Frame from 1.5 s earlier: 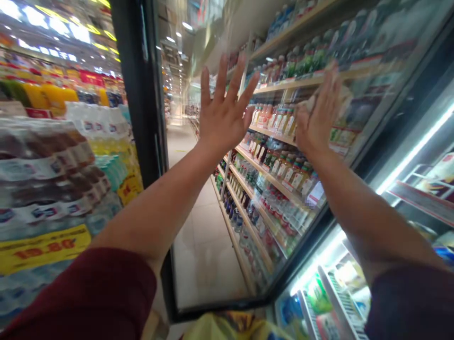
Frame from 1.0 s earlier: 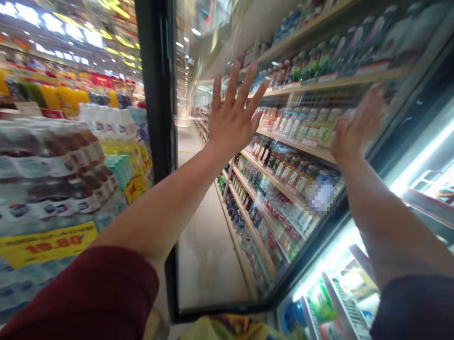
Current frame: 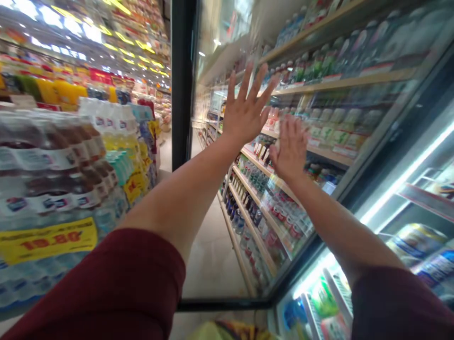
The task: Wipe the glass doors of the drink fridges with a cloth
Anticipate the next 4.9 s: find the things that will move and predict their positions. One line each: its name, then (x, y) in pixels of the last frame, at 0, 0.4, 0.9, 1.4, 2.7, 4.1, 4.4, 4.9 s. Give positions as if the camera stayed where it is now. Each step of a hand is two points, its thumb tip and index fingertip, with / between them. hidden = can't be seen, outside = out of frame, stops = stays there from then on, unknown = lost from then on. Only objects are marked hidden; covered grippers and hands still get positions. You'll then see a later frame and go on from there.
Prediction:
patterned cleaning cloth: (291, 140) (339, 109) (336, 70) (331, 85) (325, 62) (358, 116) (342, 135) (318, 116)
black-framed glass fridge door: (273, 151) (272, 149) (268, 147) (271, 151) (272, 160) (275, 164) (273, 163) (271, 163)
left hand: (268, 111)/(278, 78) (267, 113)/(272, 82) (270, 112)/(268, 82) (268, 111)/(269, 82) (271, 109)/(278, 78) stops
right hand: (273, 145)/(284, 119) (321, 103)/(346, 83) (316, 72)/(341, 47) (306, 100)/(319, 70) (304, 66)/(325, 30) (332, 121)/(349, 95) (320, 143)/(338, 122) (294, 130)/(301, 103)

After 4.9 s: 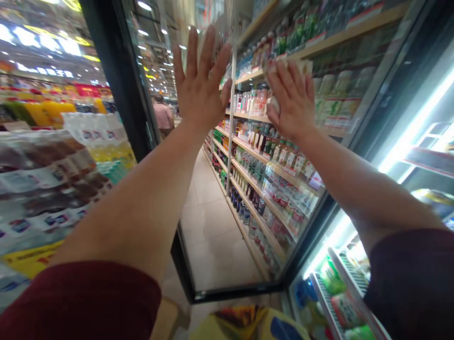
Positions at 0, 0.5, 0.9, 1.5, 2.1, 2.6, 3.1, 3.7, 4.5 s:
patterned cleaning cloth: (291, 85) (263, 129) (306, 30) (286, 7) (315, 73) (347, 36) (319, 82) (314, 70) (268, 113)
right hand: (267, 107)/(269, 72) (250, 145)/(242, 121) (279, 53)/(292, 2) (259, 8)/outside (283, 83)/(302, 51) (315, 53)/(336, 9) (292, 104)/(300, 69) (282, 88)/(300, 50) (249, 130)/(247, 101)

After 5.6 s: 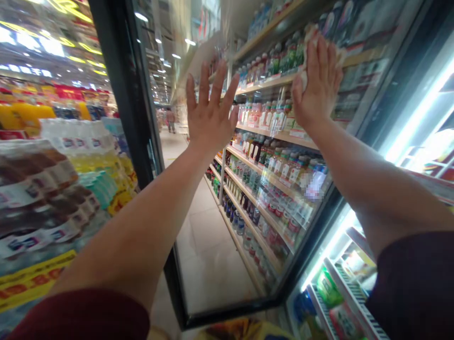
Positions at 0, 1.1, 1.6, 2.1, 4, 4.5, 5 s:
patterned cleaning cloth: (321, 61) (345, 49) (325, 93) (314, 98) hidden hidden hidden
black-framed glass fridge door: (250, 159) (244, 151) (232, 144) (230, 148) hidden hidden (249, 155)
right hand: (297, 79)/(313, 43) (321, 64)/(340, 30) (306, 109)/(325, 77) (296, 112)/(313, 77) unknown

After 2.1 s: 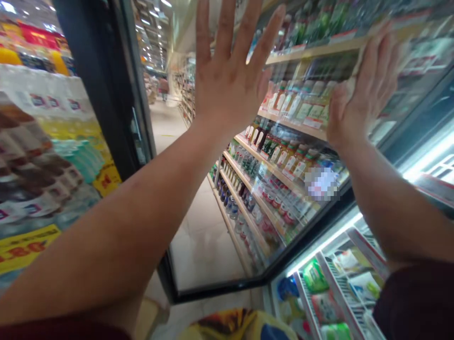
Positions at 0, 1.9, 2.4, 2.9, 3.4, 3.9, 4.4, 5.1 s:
patterned cleaning cloth: (369, 74) hidden hidden hidden (267, 99) (270, 71) (266, 22) outside
black-framed glass fridge door: (245, 130) hidden hidden (264, 142) (263, 146) (266, 133) stops

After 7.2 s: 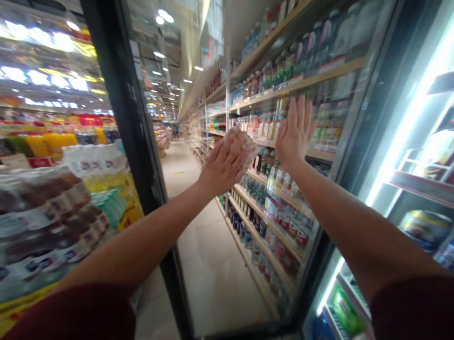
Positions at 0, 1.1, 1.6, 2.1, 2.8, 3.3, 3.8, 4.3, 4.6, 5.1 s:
patterned cleaning cloth: (238, 151) (236, 166) (220, 169) (209, 165) (197, 126) (209, 102) (205, 98) (195, 108) (233, 172) (227, 173)
left hand: (240, 164)/(246, 140) (241, 181)/(250, 163) (225, 183)/(233, 164) (217, 181)/(221, 161) (217, 147)/(213, 118) (233, 129)/(228, 98) (229, 126)/(221, 94) (220, 134)/(212, 102) (232, 187)/(244, 172) (228, 188)/(240, 171)
right hand: (285, 126)/(291, 103) (281, 146)/(286, 125) stops

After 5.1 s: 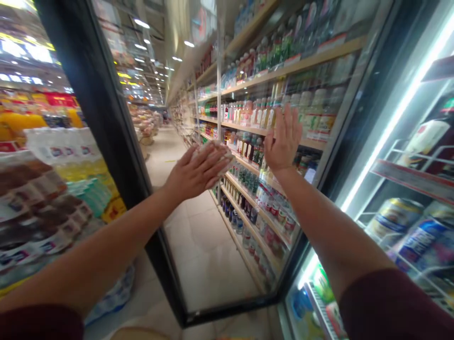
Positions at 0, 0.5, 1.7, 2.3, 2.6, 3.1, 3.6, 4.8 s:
patterned cleaning cloth: (215, 161) (258, 119) (258, 126) (300, 91) (267, 94) (281, 85) (299, 119) (260, 94)
left hand: (216, 176)/(229, 158) (264, 142)/(258, 103) (217, 133)/(224, 97) (221, 136)/(224, 97) (220, 133)/(224, 96) (221, 128)/(226, 96) (221, 128)/(226, 94) (220, 135)/(224, 98)
right hand: (273, 131)/(277, 109) (251, 151)/(248, 127) (248, 142)/(246, 123) (275, 110)/(286, 81) (254, 115)/(254, 86) (267, 113)/(266, 81) (280, 143)/(285, 116) (253, 118)/(249, 91)

